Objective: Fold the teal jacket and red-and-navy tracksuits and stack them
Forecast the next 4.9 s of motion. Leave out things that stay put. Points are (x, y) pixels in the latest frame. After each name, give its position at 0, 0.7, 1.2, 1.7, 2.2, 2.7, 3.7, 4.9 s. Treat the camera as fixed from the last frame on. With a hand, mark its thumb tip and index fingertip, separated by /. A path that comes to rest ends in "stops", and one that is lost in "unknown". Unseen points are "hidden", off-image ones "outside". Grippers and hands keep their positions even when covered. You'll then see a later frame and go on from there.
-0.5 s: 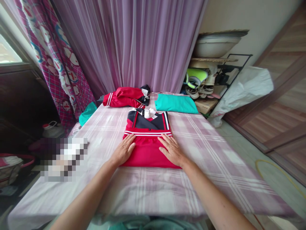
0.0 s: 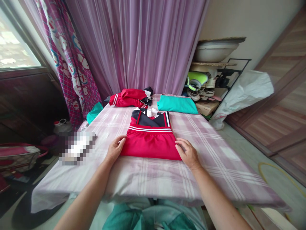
red-and-navy track jacket: (150, 136) (151, 133) (150, 126) (149, 127) (149, 130) (150, 130) (151, 133) (150, 135)
left hand: (126, 138)/(127, 138) (126, 146)/(127, 142) (128, 111)/(123, 115) (135, 116)/(130, 111) (143, 118)/(143, 116) (137, 121)/(138, 120) (147, 120)/(147, 118) (145, 122)/(145, 120)
right hand: (177, 145)/(174, 142) (180, 151)/(175, 147) (177, 112)/(175, 116) (164, 118)/(167, 114) (148, 120)/(150, 117) (164, 124)/(166, 122) (155, 120)/(155, 117) (154, 124)/(156, 121)

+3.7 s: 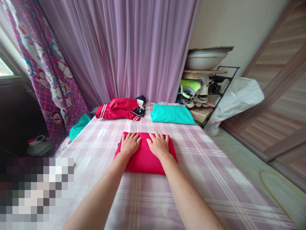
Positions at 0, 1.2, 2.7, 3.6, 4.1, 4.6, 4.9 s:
right hand: (149, 139)/(149, 133) (148, 142)/(150, 137) (149, 143)/(150, 138) stops

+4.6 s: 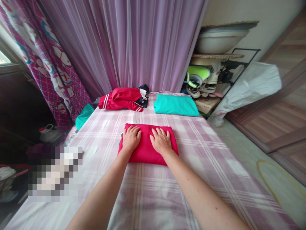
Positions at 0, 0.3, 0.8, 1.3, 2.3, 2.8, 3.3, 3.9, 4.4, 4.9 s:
red-and-navy track jacket: (147, 144) (147, 145) (147, 145) (149, 144) (153, 135) (177, 96) (178, 101) stops
left hand: (140, 131)/(141, 128) (140, 132)/(140, 128) (138, 136)/(137, 130) (129, 136)/(132, 131) (134, 124)/(134, 123) (159, 95)/(156, 94) (149, 117)/(149, 114) (147, 115)/(149, 114) (122, 100)/(121, 96) (119, 97)/(119, 97)
right hand: (152, 135)/(153, 129) (152, 136)/(153, 130) (152, 136)/(153, 130) (167, 139)/(166, 133) (171, 129)/(171, 128) (197, 91)/(201, 90) (169, 106)/(170, 100) (165, 123)/(163, 121) stops

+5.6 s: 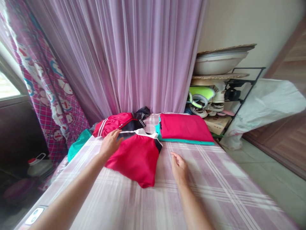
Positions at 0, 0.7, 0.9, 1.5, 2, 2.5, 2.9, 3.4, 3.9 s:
red-and-navy track jacket: (135, 155) (133, 158) (128, 166) (157, 182) (166, 185) (154, 185) (155, 185) (156, 186) (158, 187)
left hand: (122, 138)/(123, 132) (118, 176)/(115, 182) (127, 213)/(122, 220) (123, 171)/(121, 157) (117, 168)/(119, 163) unknown
right hand: (173, 155)/(169, 153) (171, 155)/(168, 152) (168, 153)/(167, 149) (185, 167)/(182, 160) (196, 166)/(193, 154) (161, 161)/(159, 149) (159, 163)/(161, 150) (164, 151)/(164, 153) (210, 150)/(208, 145)

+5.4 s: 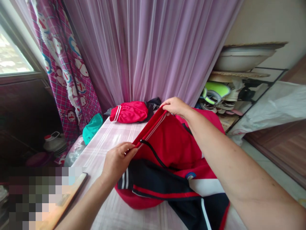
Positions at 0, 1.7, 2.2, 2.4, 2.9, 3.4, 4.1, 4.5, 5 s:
red-and-navy track jacket: (173, 160) (159, 164) (164, 156) (164, 156) (164, 157) (164, 156) (167, 154) (166, 158) (169, 160)
left hand: (135, 148)/(135, 149) (116, 143)/(114, 144) (117, 127)/(111, 124) unknown
right hand: (163, 110)/(158, 111) (170, 144)/(171, 143) (191, 88)/(196, 76) (198, 122)/(194, 121) (213, 154)/(213, 157) (207, 167)/(201, 165) (231, 156)/(222, 153) (214, 173)/(205, 160) (238, 167)/(228, 158)

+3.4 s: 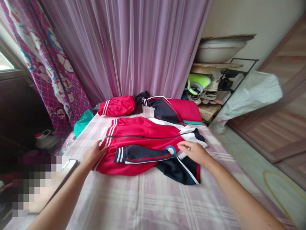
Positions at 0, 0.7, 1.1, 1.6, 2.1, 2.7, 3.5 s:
red-and-navy track jacket: (149, 143) (149, 140) (148, 143) (150, 145) (150, 147) (150, 153) (151, 151)
left hand: (107, 145)/(101, 140) (105, 151)/(100, 146) (105, 153)/(99, 146) (103, 149)/(99, 145) (101, 176)/(106, 164) (91, 174)/(101, 167) (123, 149)/(124, 143)
right hand: (180, 146)/(177, 146) (200, 137)/(195, 136) (186, 152)/(181, 142) (206, 146)/(200, 140) (166, 180)/(163, 182) (177, 196)/(177, 204) (179, 142)/(179, 139)

